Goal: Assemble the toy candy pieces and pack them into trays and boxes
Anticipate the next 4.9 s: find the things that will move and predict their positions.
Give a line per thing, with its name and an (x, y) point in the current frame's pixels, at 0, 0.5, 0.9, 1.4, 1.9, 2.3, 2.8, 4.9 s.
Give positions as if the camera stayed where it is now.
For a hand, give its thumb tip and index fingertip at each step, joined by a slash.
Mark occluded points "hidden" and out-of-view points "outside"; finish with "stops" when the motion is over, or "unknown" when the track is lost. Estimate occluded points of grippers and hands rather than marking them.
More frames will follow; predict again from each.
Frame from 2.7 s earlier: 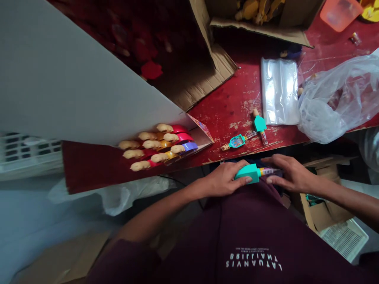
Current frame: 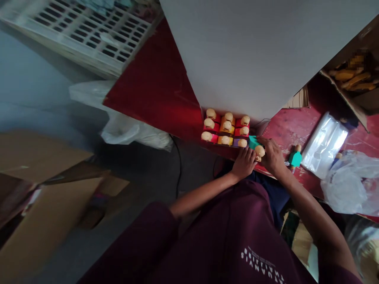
teal toy candy: (256, 146) (256, 142) (258, 135) (256, 134) (257, 126) stops
teal toy candy: (267, 162) (267, 162) (267, 162) (267, 162) (267, 162) (267, 160) hidden (256, 135)
right hand: (260, 149)/(255, 140) (262, 146)/(255, 135) (262, 138)/(261, 130) (260, 138)/(259, 128) (269, 137)/(265, 127) (269, 167)/(270, 154) unknown

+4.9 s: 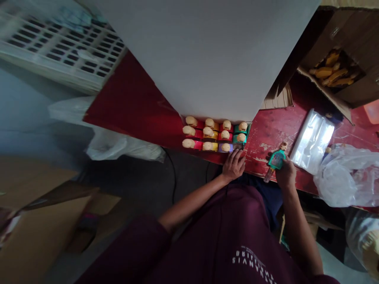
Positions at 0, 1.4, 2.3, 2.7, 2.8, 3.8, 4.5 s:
pink printed display box: (216, 133) (221, 132) (218, 133) (219, 134) (218, 133) (217, 141) (232, 125)
left hand: (244, 164)/(246, 158) (239, 165)/(239, 157) (239, 166)/(239, 156) (239, 166)/(240, 156) (238, 167)/(239, 158) (215, 165)/(214, 148) (235, 149)/(234, 148)

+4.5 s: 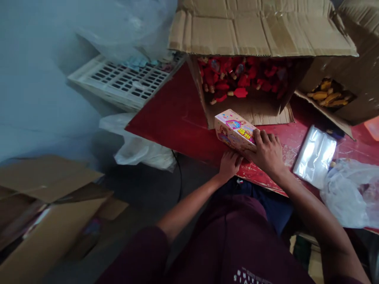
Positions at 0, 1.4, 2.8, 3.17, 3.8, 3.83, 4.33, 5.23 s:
pink printed display box: (240, 136) (243, 137) (255, 144) (253, 140) (243, 151) (240, 151) (233, 149) (242, 150)
clear plastic bag: hidden hidden hidden hidden hidden hidden (312, 157) (321, 144)
left hand: (241, 158)/(241, 157) (228, 147)/(218, 135) (235, 154)/(228, 143) (219, 135)/(219, 124) (221, 144)/(224, 141) (219, 144)/(222, 142) (221, 143)/(222, 142) (305, 160)/(299, 158)
right hand: (248, 148)/(256, 131) (248, 152)/(251, 133) (243, 148)/(240, 128) (282, 138)/(291, 124) unknown

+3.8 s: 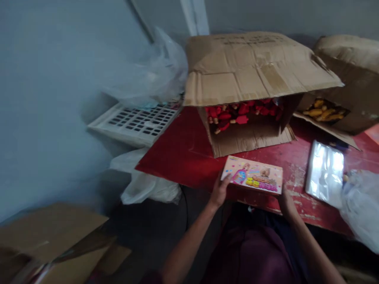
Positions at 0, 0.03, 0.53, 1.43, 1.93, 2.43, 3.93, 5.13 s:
clear plastic bag: hidden hidden (321, 170) (330, 165) (316, 197) outside (331, 222) (281, 136)
left hand: (231, 174)/(233, 169) (229, 174)/(231, 170) (230, 173)/(231, 169) (319, 184)/(311, 181) (315, 193)/(304, 193) (315, 205)/(312, 202) (357, 234)/(353, 229) (242, 144)/(252, 138)

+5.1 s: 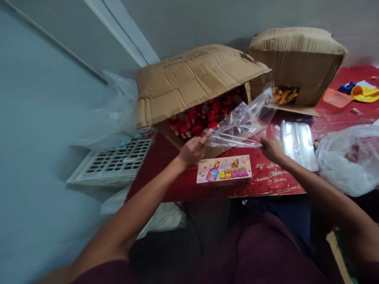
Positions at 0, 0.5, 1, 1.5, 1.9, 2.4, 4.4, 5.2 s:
pink printed display box: (224, 170) (224, 170) (224, 170) (224, 170) (224, 170) (224, 170) (236, 172) (252, 167)
clear plastic bag: (238, 126) (225, 148) (225, 161) (227, 166) (226, 163) (226, 163) (236, 172) (251, 166)
left hand: (205, 145)/(213, 137) (197, 162)/(202, 159) (193, 182)/(197, 177) (200, 195)/(202, 194) (206, 192)/(208, 194) (209, 193)/(210, 190) (206, 176)/(222, 175) (221, 161)/(221, 163)
right hand: (263, 144)/(262, 144) (251, 155)/(253, 155) (258, 171)/(253, 170) (258, 181)/(254, 184) (255, 181)/(252, 180) (255, 183)/(252, 182) (266, 181)/(258, 180) (282, 164)/(280, 172)

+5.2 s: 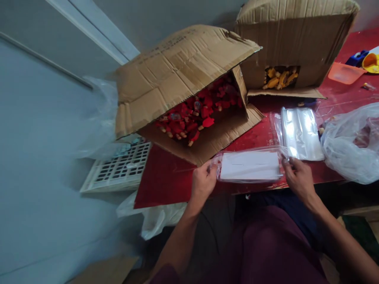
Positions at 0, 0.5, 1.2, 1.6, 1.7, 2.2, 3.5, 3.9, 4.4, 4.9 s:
pink printed display box: (250, 166) (248, 168) (240, 171) (234, 171) (234, 171) (234, 173) (246, 169) stops
clear plastic bag: (250, 164) (242, 165) (235, 167) (228, 168) (229, 168) (232, 170) (247, 164) (245, 161) (245, 162) (245, 165)
left hand: (217, 161)/(218, 163) (196, 152)/(201, 153) (201, 158)/(206, 155) (196, 158)/(202, 156) (200, 159)/(205, 157) (208, 160)/(213, 162) (187, 160)/(190, 158) (204, 158)/(201, 151) (199, 152)/(200, 149) (194, 164)/(201, 158)
right hand: (283, 160)/(282, 167) (263, 166)/(269, 144) (213, 148)/(222, 156) (203, 156)/(201, 155) (201, 161)/(202, 162) (205, 157)/(209, 161) (272, 133)/(272, 131) (298, 133)/(297, 125) (291, 151)/(285, 146) (299, 147)/(290, 143)

